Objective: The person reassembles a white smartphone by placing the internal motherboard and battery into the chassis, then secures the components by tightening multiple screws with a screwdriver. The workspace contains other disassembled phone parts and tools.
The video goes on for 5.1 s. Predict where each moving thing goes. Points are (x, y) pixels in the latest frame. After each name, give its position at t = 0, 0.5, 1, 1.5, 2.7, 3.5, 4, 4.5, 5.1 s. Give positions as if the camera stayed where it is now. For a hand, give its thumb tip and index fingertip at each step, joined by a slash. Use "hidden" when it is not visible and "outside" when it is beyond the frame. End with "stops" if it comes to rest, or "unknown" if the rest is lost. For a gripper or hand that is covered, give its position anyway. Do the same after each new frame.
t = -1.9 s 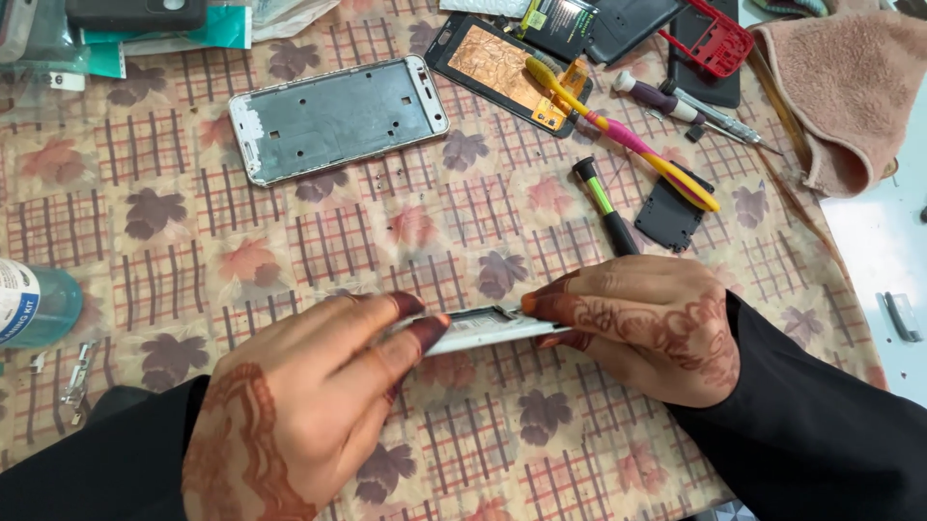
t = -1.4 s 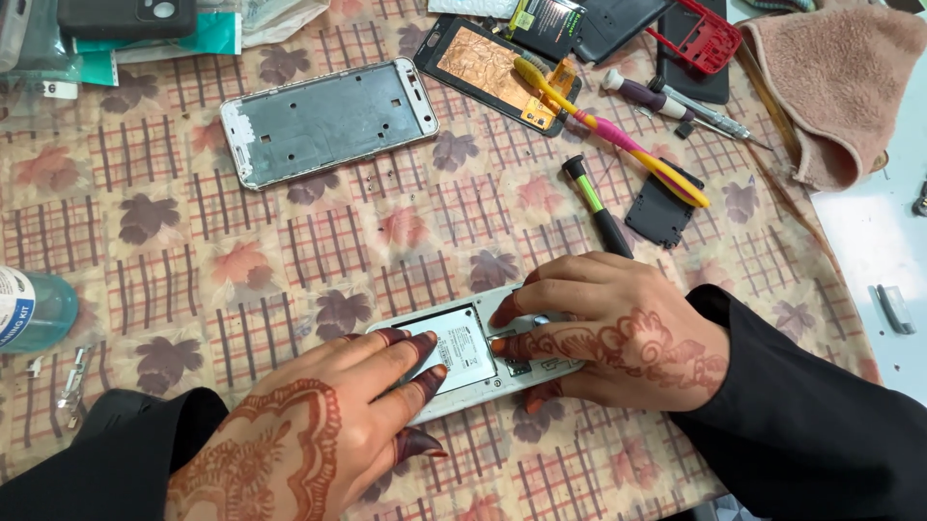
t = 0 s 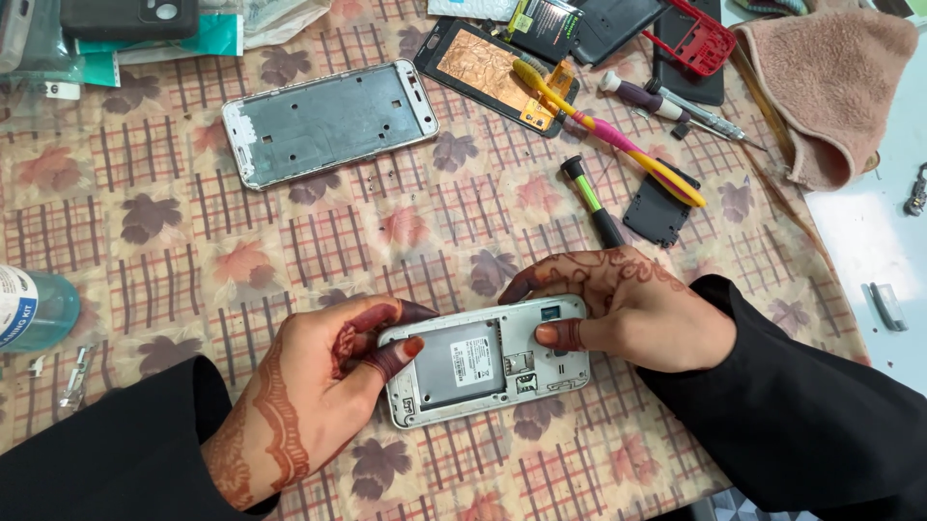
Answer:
white smartphone with open back: (485, 360) (466, 349) stops
green and black screwdriver: (598, 213) (599, 216) (639, 166) (638, 147) (695, 62) (622, 124) (589, 172) (578, 176) (575, 177)
left hand: (408, 349)/(420, 318) (387, 324)/(362, 283) (424, 438)/(400, 307) (420, 439)/(394, 323) (405, 431)/(394, 319) stops
right hand: (542, 337)/(517, 305) (592, 243)/(627, 206) (646, 192)/(692, 92) (661, 144)/(690, 101) (656, 99)/(822, 15) (597, 155)/(677, 84) (584, 191)/(633, 90) (570, 200)/(612, 102) (567, 201)/(609, 104)

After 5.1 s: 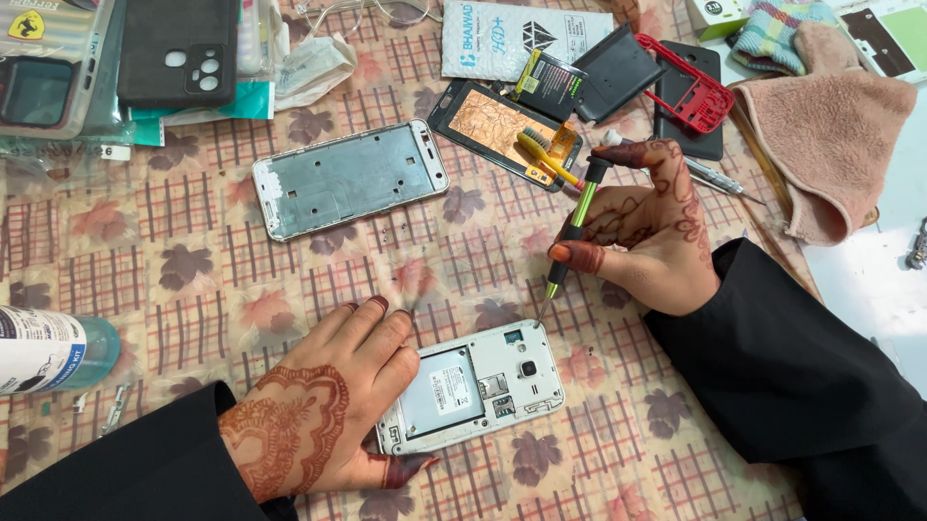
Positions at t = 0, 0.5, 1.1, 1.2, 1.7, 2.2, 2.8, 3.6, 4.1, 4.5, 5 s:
green and black screwdriver: (572, 230) (585, 222) (577, 241) (584, 251) (578, 298) (584, 315) (580, 324) (575, 318) (573, 340) (564, 331) (568, 323)
yellow and pink toothbrush: (582, 188) (582, 188) (582, 188) (582, 188) (574, 237) stops
left hand: (413, 467)/(404, 357) (416, 469)/(403, 358) (416, 470)/(402, 358) (415, 472)/(402, 358) (411, 475)/(402, 358) (410, 474)/(404, 356) (417, 476)/(404, 360) (409, 405)/(375, 347) (363, 358)/(382, 297) (364, 366)/(387, 309) (396, 379)/(394, 331)
right hand: (566, 250)/(604, 162) (574, 239)/(624, 151) (567, 262)/(619, 164) (567, 281)/(626, 190) (571, 325)/(594, 271) (568, 339)/(579, 291) (565, 359)/(584, 314) (552, 378)/(605, 289) (559, 373)/(588, 342) (567, 343)/(579, 326) (552, 346)/(606, 302)

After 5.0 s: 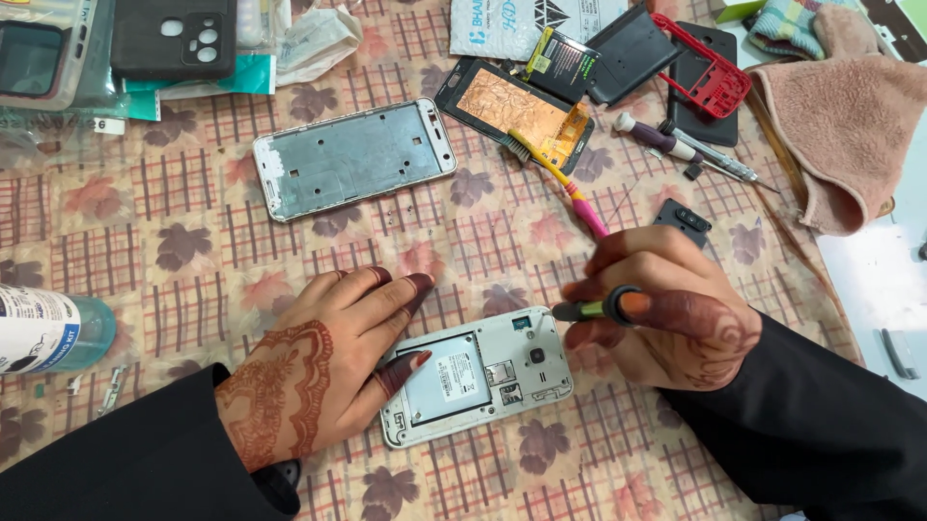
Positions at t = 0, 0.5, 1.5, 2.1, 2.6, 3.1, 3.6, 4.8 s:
green and black screwdriver: (584, 310) (582, 293) (588, 304) (590, 313) (601, 302) (612, 285) (618, 279) (620, 290)
left hand: (404, 365)/(402, 316) (414, 376)/(411, 310) (402, 401)/(421, 333) (402, 400)/(420, 333) (411, 395)/(424, 326) (418, 394)/(416, 336) (417, 395)/(416, 334) (426, 400)/(420, 342)
right hand: (565, 334)/(627, 287) (572, 324)/(603, 257) (585, 333)/(578, 306) (584, 352)/(587, 300) (591, 329)/(600, 296) (591, 314)/(615, 285) (596, 295)/(652, 260) (606, 311)/(609, 280)

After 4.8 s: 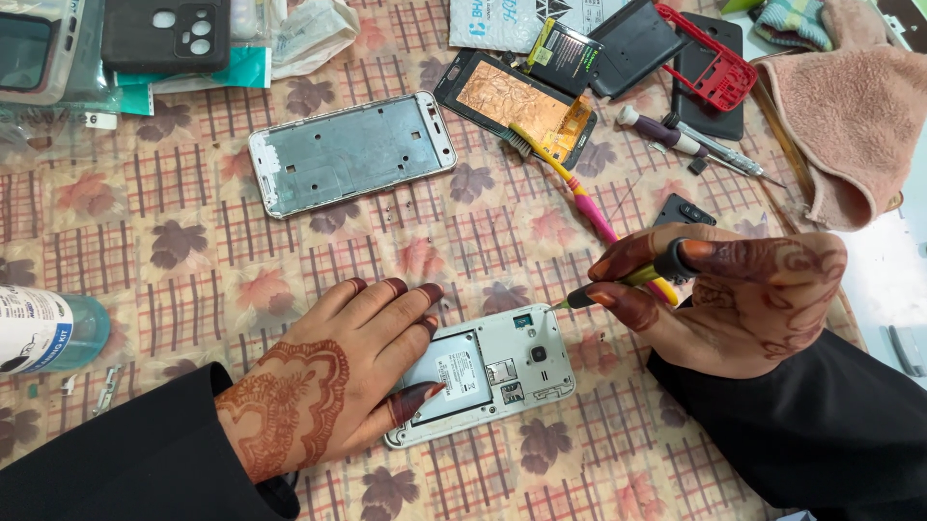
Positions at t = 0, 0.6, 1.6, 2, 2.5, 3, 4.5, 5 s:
green and black screwdriver: (621, 282) (623, 294) (603, 327) (586, 370) (577, 396) (577, 377) (604, 323) (590, 261)
right hand: (608, 303)/(610, 273) (618, 304)/(632, 273) (596, 356)/(622, 287) (619, 392)/(594, 344) (637, 428)/(588, 382) (643, 403)/(579, 363) (621, 338)/(633, 302) (587, 288)/(688, 198)

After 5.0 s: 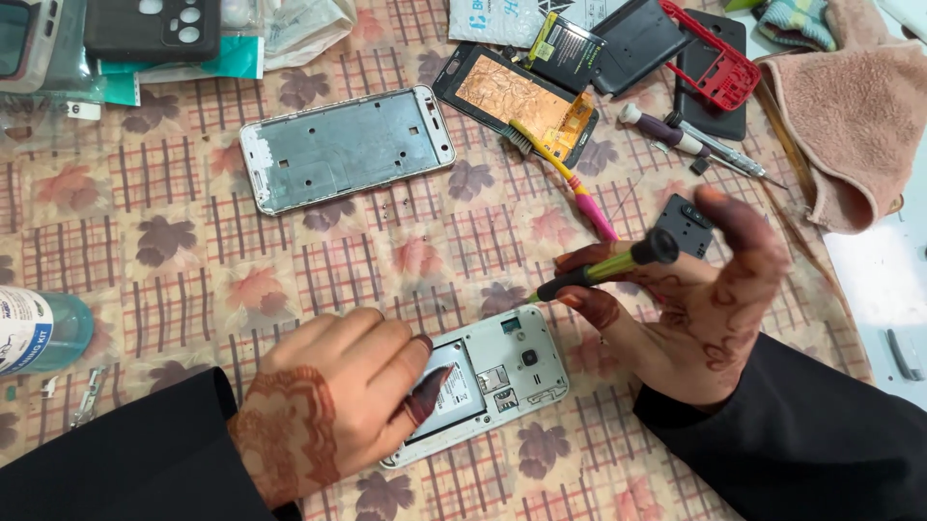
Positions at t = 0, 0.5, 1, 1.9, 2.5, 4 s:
green and black screwdriver: (591, 272) (569, 278) (567, 271) (456, 322) (599, 277) (544, 301)
left hand: (436, 402)/(420, 357) (440, 464)/(426, 339) (413, 477)/(416, 349) (416, 481)/(423, 351) (421, 490)/(420, 357) (416, 490)/(418, 358)
right hand: (588, 300)/(693, 211) (548, 321)/(621, 242) (543, 308)/(632, 226) (525, 460)/(472, 385) (670, 333)/(659, 276) (561, 325)/(567, 290)

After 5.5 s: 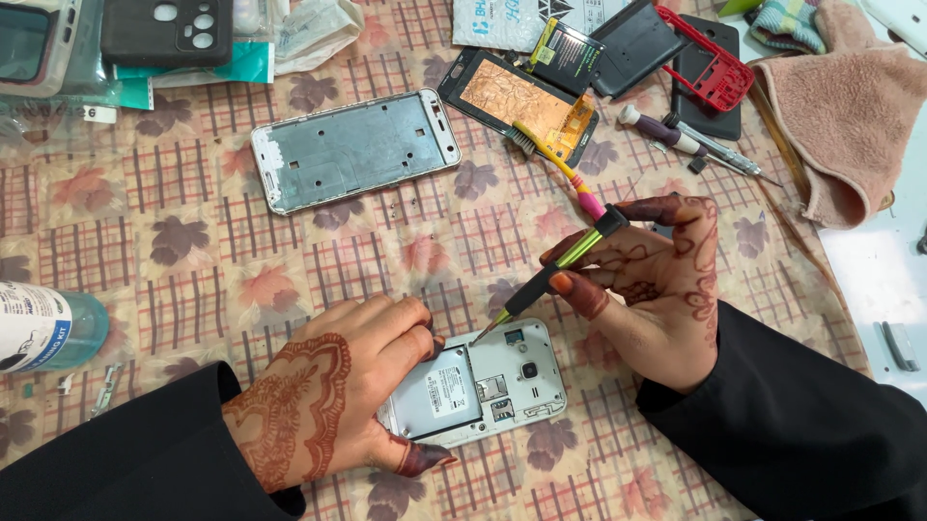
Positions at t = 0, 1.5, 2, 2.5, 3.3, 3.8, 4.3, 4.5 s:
left hand: (421, 480)/(425, 353) (423, 477)/(424, 352) (424, 479)/(436, 338) (428, 482)/(437, 336) (414, 480)/(451, 333) (422, 475)/(454, 343) stops

